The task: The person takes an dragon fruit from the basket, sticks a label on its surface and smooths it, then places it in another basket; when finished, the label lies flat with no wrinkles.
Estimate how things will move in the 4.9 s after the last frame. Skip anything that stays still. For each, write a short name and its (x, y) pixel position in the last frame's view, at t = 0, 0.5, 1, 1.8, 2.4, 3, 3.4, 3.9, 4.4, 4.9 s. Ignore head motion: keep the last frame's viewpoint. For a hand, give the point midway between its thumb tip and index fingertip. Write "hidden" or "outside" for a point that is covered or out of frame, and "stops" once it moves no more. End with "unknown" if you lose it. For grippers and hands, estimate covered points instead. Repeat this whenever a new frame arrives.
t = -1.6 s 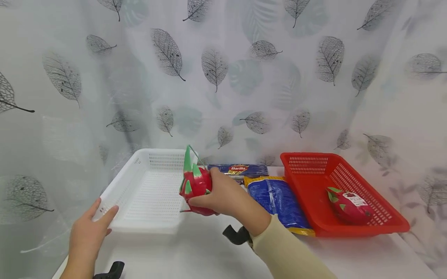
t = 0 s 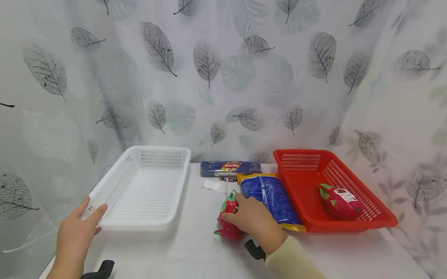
white printed fruit label sticker: hidden hidden hidden hidden (214, 180) (228, 180) (235, 180) (239, 178) (232, 174) (236, 188)
white label backing paper: (215, 186) (215, 186) (215, 186) (212, 180) (209, 173) (221, 171) (225, 178) (234, 184) (232, 184) (240, 198)
left hand: (94, 200) (93, 198) (210, 191) (232, 181) (215, 166) (217, 156) (212, 155) (233, 185) (234, 175) (236, 177)
right hand: (232, 210) (229, 204) (230, 201) (256, 174) (240, 181) (231, 179) (239, 175) (245, 172) (243, 169) (237, 177)

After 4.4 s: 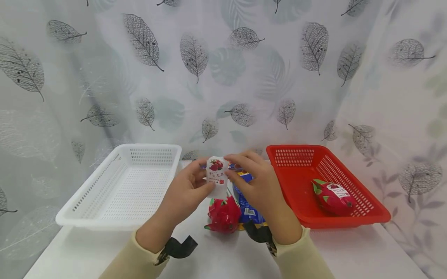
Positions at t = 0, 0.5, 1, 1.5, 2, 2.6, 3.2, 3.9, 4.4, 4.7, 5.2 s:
white printed fruit label sticker: (217, 171) (220, 187) (216, 197) (216, 181) (222, 176) (232, 176) (226, 204) (225, 207) stops
white label backing paper: (217, 182) (226, 197) (223, 203) (192, 170) (153, 188) (104, 211) stops
left hand: (219, 172) (220, 174) (213, 184) (178, 165) (145, 166) (233, 206) (221, 211) stops
right hand: (227, 166) (221, 174) (214, 186) (225, 181) (234, 174) (241, 173) (231, 201) (228, 205) (225, 206) (223, 205) (222, 198)

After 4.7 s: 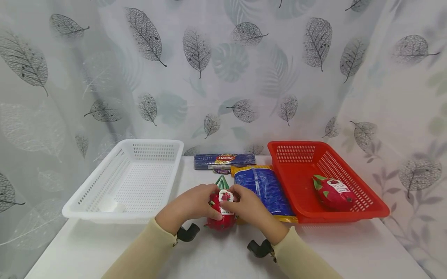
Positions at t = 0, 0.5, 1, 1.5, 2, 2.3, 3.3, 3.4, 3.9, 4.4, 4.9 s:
pink dragon fruit with green tips: (221, 210) (221, 210) (220, 209) (221, 210) (220, 210) (218, 210) (220, 211) (220, 210) (220, 210) (250, 175) (308, 164)
left hand: (223, 206) (222, 206) (221, 205) (221, 205) (222, 206) (221, 206) (208, 185) (204, 182) (206, 186) (230, 178) (296, 200)
right hand: (225, 200) (225, 193) (226, 198) (229, 200) (226, 196) (221, 196) (211, 201) (210, 208) (214, 215) (248, 181) (303, 167)

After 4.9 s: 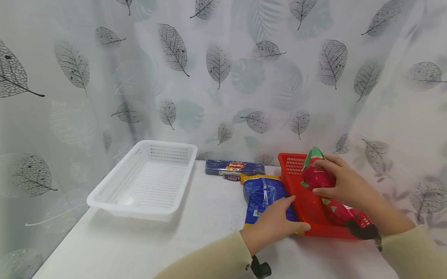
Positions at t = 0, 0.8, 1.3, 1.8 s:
pink dragon fruit with green tips: (318, 175) (315, 204) (318, 207) (318, 208)
right hand: (313, 179) (307, 206) (312, 208) (312, 213)

